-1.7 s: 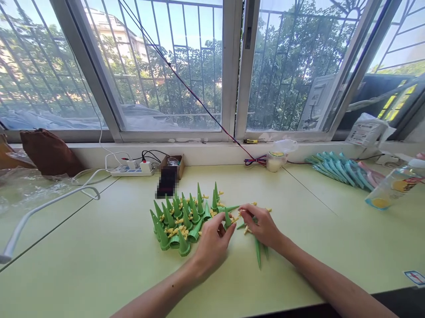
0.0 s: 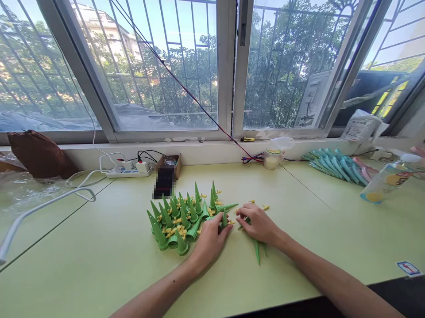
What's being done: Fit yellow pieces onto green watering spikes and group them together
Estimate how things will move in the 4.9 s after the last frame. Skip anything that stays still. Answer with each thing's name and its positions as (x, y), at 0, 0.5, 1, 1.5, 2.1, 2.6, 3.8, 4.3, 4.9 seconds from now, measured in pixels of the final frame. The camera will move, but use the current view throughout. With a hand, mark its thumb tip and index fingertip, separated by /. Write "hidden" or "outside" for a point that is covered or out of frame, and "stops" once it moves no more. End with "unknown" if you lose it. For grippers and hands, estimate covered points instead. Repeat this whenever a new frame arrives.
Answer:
small yellow valve piece: hidden hidden hidden (252, 202) hidden hidden (236, 211) (234, 214) (233, 217)
left hand: (231, 224)/(229, 225) (229, 219)/(225, 225) (245, 245)/(242, 259) (244, 246)/(240, 262) (242, 240)/(237, 255) (227, 221)/(224, 214) (229, 222)/(230, 220) (229, 221)/(230, 225) (231, 225)/(232, 229)
right hand: (239, 218)/(237, 220) (255, 198)/(251, 199) (254, 201)/(251, 199) (252, 202)/(249, 205) (252, 202)/(251, 204) (252, 203)/(251, 204) (239, 212)/(239, 214) (237, 215)/(234, 219) (237, 217)/(234, 222)

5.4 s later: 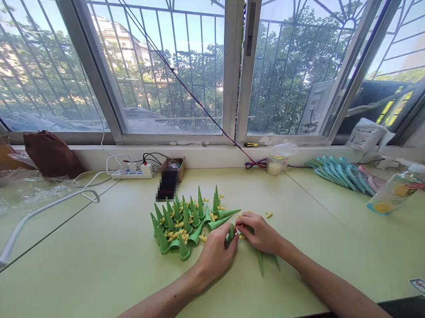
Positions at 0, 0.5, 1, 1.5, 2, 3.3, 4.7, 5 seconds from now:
green watering spike: (230, 234) (231, 234) (232, 234) (231, 234) (231, 235) (232, 235) (222, 225) (223, 225)
left hand: (236, 234)/(236, 241) (236, 234)/(236, 241) (237, 235)/(237, 242) (236, 235)/(236, 243) (236, 235)/(236, 243) (236, 236)/(236, 244) (230, 222)/(230, 226) (230, 223)/(231, 228)

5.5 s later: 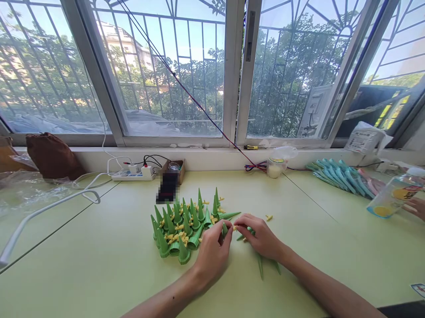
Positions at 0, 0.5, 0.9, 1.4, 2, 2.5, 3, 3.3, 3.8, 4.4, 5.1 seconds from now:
green watering spike: (224, 230) (225, 230) (225, 231) (225, 230) (226, 232) (226, 233) (229, 238) stops
small yellow valve piece: (234, 227) (236, 228) (237, 229) (237, 229) (237, 230) (236, 232) (239, 237) stops
left hand: (232, 227)/(233, 232) (233, 228)/(234, 232) (233, 229)/(234, 233) (233, 228)/(234, 232) (234, 229)/(234, 235) (235, 231)/(235, 237) (235, 236)/(237, 243) (235, 236)/(238, 242) (235, 237)/(236, 244) stops
right hand: (237, 227)/(234, 231) (237, 228)/(236, 231) (237, 230)/(237, 234) (237, 231)/(236, 234) (236, 233)/(238, 237) (236, 234)/(238, 240) (240, 241)/(243, 245) stops

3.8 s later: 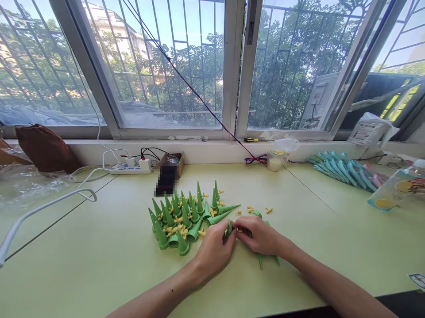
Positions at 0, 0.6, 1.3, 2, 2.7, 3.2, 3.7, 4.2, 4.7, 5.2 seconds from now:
green watering spike: (229, 230) (229, 230) (229, 229) (230, 229) (228, 231) (226, 227) stops
left hand: (234, 230)/(235, 237) (235, 229)/(236, 237) (234, 230)/(235, 238) (235, 230)/(235, 237) (235, 228)/(237, 234) (234, 224)/(236, 236) (231, 220)/(232, 231) stops
right hand: (240, 233)/(245, 236) (240, 235)/(245, 237) (241, 235)/(245, 238) (240, 234)/(244, 239) (237, 231)/(243, 238) (235, 225)/(242, 233) (236, 226)/(239, 232) (236, 229)/(237, 230) (236, 227)/(238, 231) (235, 226)/(240, 234)

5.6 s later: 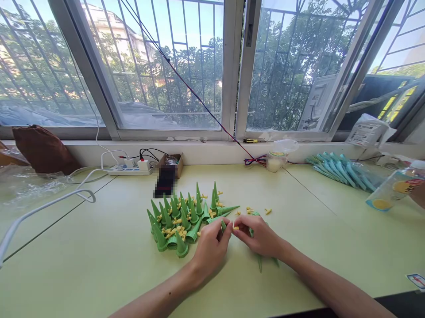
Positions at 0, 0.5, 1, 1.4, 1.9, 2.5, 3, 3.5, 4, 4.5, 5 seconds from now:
green watering spike: (223, 226) (225, 230) (228, 232) (227, 232) (228, 232) (228, 232) (228, 232) (228, 232) (229, 232) (228, 232) (224, 228)
small yellow valve piece: (236, 228) (235, 229) (237, 234) (237, 233) (237, 234) (239, 238) (239, 238) (239, 238) (240, 238) (238, 233) (236, 228)
left hand: (232, 223)/(232, 232) (235, 226)/(234, 236) (235, 230)/(234, 243) (235, 229)/(232, 243) (235, 231)/(232, 244) (235, 230)/(233, 243) (235, 231)/(231, 244) (235, 231)/(231, 244) (236, 231)/(233, 245) (234, 230)/(233, 244) (232, 225)/(232, 236)
right hand: (234, 231)/(238, 235) (235, 234)/(236, 238) (238, 239)/(244, 241) (235, 236)/(243, 242) (239, 240)/(244, 242) (241, 242)/(245, 242) (240, 242)/(244, 241) (240, 241)/(246, 241) (240, 241)/(245, 243) (235, 234)/(242, 241) (235, 230)/(244, 239)

